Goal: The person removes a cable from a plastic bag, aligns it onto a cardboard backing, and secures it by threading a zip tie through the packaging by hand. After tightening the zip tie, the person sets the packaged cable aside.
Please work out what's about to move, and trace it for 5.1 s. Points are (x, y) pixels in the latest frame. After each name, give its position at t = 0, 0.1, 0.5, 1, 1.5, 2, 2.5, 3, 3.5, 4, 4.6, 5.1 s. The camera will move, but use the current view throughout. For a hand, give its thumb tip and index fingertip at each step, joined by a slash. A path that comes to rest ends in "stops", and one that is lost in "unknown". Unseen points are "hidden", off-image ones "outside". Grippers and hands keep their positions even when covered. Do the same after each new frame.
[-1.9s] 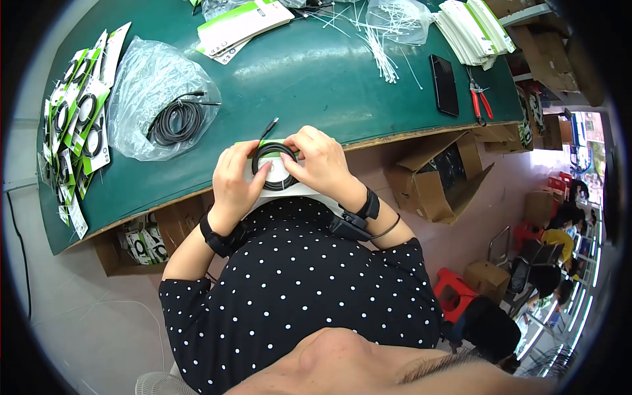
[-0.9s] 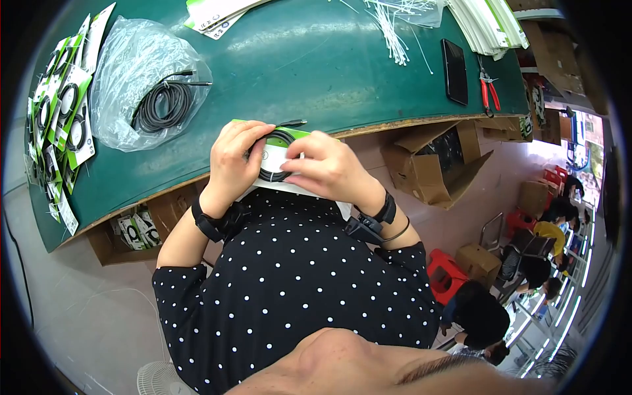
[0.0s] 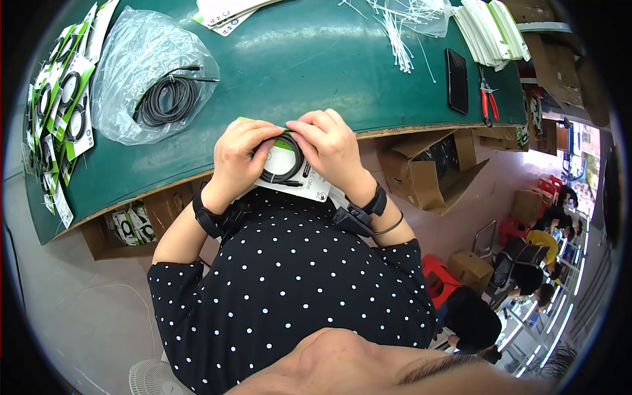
green and white cardboard backing card: (284, 165) (285, 165) (285, 170) (271, 176) (271, 189) (280, 201) (282, 204) (286, 208) (304, 206) stops
coiled black USB cable: (278, 158) (279, 158) (280, 161) (271, 173) (275, 195) (284, 204) (286, 208) (288, 212) (293, 214) stops
white zip tie: hidden hidden hidden hidden hidden hidden hidden hidden hidden hidden (419, 54) (428, 68)
left hand: (270, 141)/(279, 130) (271, 140)/(280, 129) (271, 141)/(280, 129) (262, 175)/(262, 155) (274, 187)/(269, 167) (282, 198)/(278, 180) (284, 201)/(282, 183) (286, 207)/(281, 196) stops
right hand: (295, 138)/(294, 129) (298, 139)/(297, 129) (291, 149)/(295, 135) (287, 168)/(283, 159) (288, 182)/(278, 175) (297, 190)/(294, 184) (302, 191)/(295, 188) (305, 197)/(301, 193) (355, 130)/(358, 124) (403, 36)/(406, 39) (425, 50)/(420, 51) (433, 67)/(429, 59)

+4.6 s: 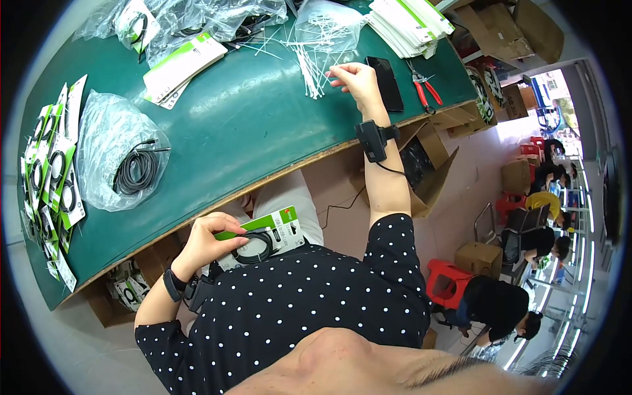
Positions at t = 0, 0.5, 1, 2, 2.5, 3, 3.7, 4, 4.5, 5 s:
green and white cardboard backing card: (260, 237) (262, 237) (260, 247) (262, 251) (263, 258) (262, 247) (256, 244) (254, 245) (222, 207) (228, 209)
coiled black USB cable: (251, 247) (252, 246) (251, 255) (253, 255) (258, 264) (254, 254) (248, 252) (245, 252) hidden hidden
white zip tie: (330, 73) (327, 84) (271, 189) (255, 240) (255, 246) (250, 243) (244, 240) (242, 239) (232, 247) (245, 249)
right hand: (332, 68)/(331, 71) (330, 81)/(326, 75) (279, 190)/(277, 184) (260, 232)/(257, 231) (259, 232)/(255, 232) (258, 245)/(254, 239) (255, 225)/(249, 227) (254, 219)/(249, 221) (247, 236)/(241, 234) (252, 254)/(250, 252)

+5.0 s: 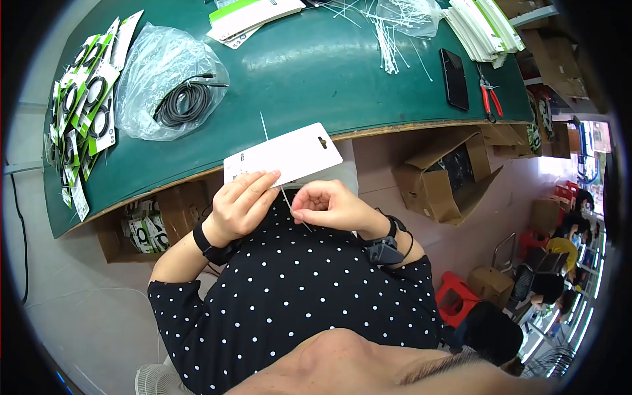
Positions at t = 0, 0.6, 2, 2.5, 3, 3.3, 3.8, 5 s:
green and white cardboard backing card: (283, 158) (287, 168) (293, 161) (292, 204) stops
coiled black USB cable: hidden hidden (292, 183) (291, 205) stops
white zip tie: (290, 205) (283, 215) (284, 195) (286, 180) (285, 182) stops
left hand: (267, 193)/(270, 188) (268, 202)/(271, 199) (268, 184)/(268, 179) (280, 187)/(280, 178) unknown
right hand: (297, 213)/(294, 210) (296, 230)/(295, 226) (302, 216)/(299, 210) (296, 176)/(293, 171) (292, 182)/(292, 178) (295, 186)/(296, 182) (294, 189)/(295, 187) (293, 190)/(292, 186)

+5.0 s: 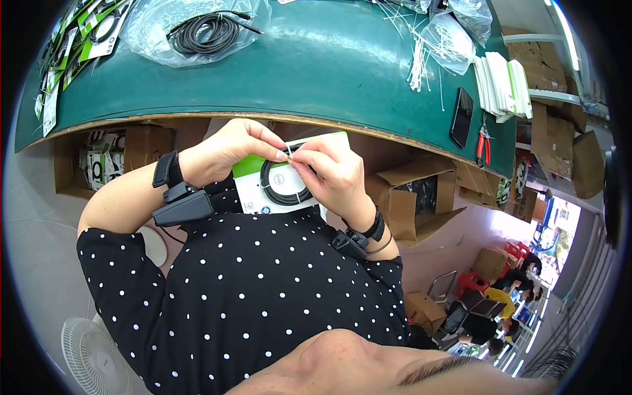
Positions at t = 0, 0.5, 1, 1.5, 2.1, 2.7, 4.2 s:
green and white cardboard backing card: (290, 176) (290, 178) (308, 162) (311, 155) (311, 154) (309, 162) (317, 128)
coiled black USB cable: (287, 181) (287, 183) (295, 167) (294, 162) (293, 163) (299, 163) (296, 135)
white zip tie: (289, 153) (289, 154) (290, 137) (282, 137) (283, 139) (299, 134) (286, 107)
right hand: (297, 162)/(300, 158) (297, 166)/(299, 158) (339, 140)/(334, 126) (335, 151)/(321, 136) (340, 140)/(319, 136) (321, 135)/(316, 126) (306, 126)/(312, 107)

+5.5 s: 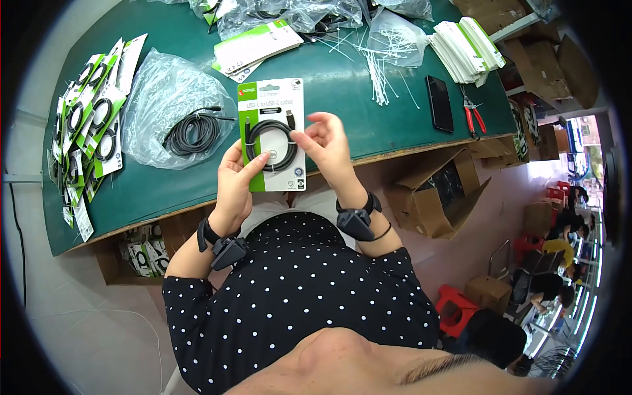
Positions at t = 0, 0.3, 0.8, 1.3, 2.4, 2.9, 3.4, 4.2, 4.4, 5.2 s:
green and white cardboard backing card: (273, 135) (275, 136) (276, 141) (280, 150) (283, 239) (295, 253) (283, 238) (280, 142) (278, 143) (285, 148)
coiled black USB cable: (271, 145) (277, 149) (281, 155) (282, 166) hidden hidden hidden (281, 149) (279, 150) (290, 155)
white zip tie: (250, 144) (255, 151) (260, 161) hidden (268, 197) (284, 217) (276, 183) (260, 155) (259, 156) (271, 160)
white zip tie: hidden hidden hidden (377, 82) (330, 163) (312, 183) (309, 187) (290, 172) (289, 172) (308, 179)
left hand: (267, 156)/(261, 137) (272, 161)/(266, 145) (279, 175)/(278, 161) (280, 183)/(280, 167) (284, 221)/(288, 201) (291, 238)/(298, 221) (288, 221)/(291, 202) (274, 162)/(280, 153) (273, 161)/(279, 154) (285, 169)/(288, 162)
right hand: (293, 136)/(297, 126) (286, 162)/(288, 152) (292, 168)/(289, 154) (380, 80)/(385, 80) (337, 151)/(342, 146) (321, 179)/(323, 177) (319, 179)/(318, 178) (302, 182)/(297, 170) (309, 171)/(306, 160) (309, 182)/(305, 172)

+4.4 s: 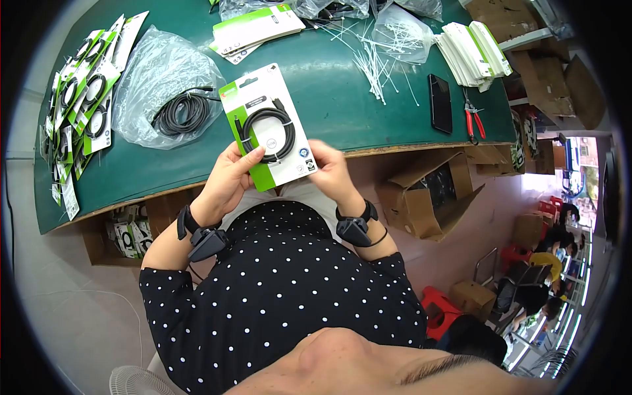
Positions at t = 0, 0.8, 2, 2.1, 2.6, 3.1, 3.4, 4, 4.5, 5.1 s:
green and white cardboard backing card: (268, 127) (274, 134) (262, 97) (253, 101) (301, 191) (295, 182) (300, 175) (273, 129) (268, 136) (267, 137)
coiled black USB cable: (268, 135) (279, 141) (265, 113) (262, 113) hidden hidden hidden (275, 140) (271, 143) (270, 143)
white zip tie: (246, 140) (258, 145) hidden hidden (265, 169) (257, 157) (259, 147) (253, 145) stops
white zip tie: (276, 159) (295, 168) hidden hidden hidden hidden hidden (283, 176) (281, 169) (281, 164)
left hand: (260, 146)/(267, 140) (272, 156)/(277, 149) (253, 132)/(253, 125) (251, 135)/(248, 126) (262, 181)/(273, 168) (257, 175)/(264, 162) (260, 172)/(269, 157) (265, 154)/(267, 149) (260, 152)/(264, 149) (260, 151)/(263, 147)
right hand: (298, 160)/(296, 148) (296, 170)/(292, 160) (291, 173)/(294, 169) (293, 166)/(288, 161) (296, 173)/(276, 156) (297, 166)/(279, 159) (291, 164)/(280, 154) (291, 192)/(289, 189) (290, 187)/(288, 182) (285, 169)/(286, 164)

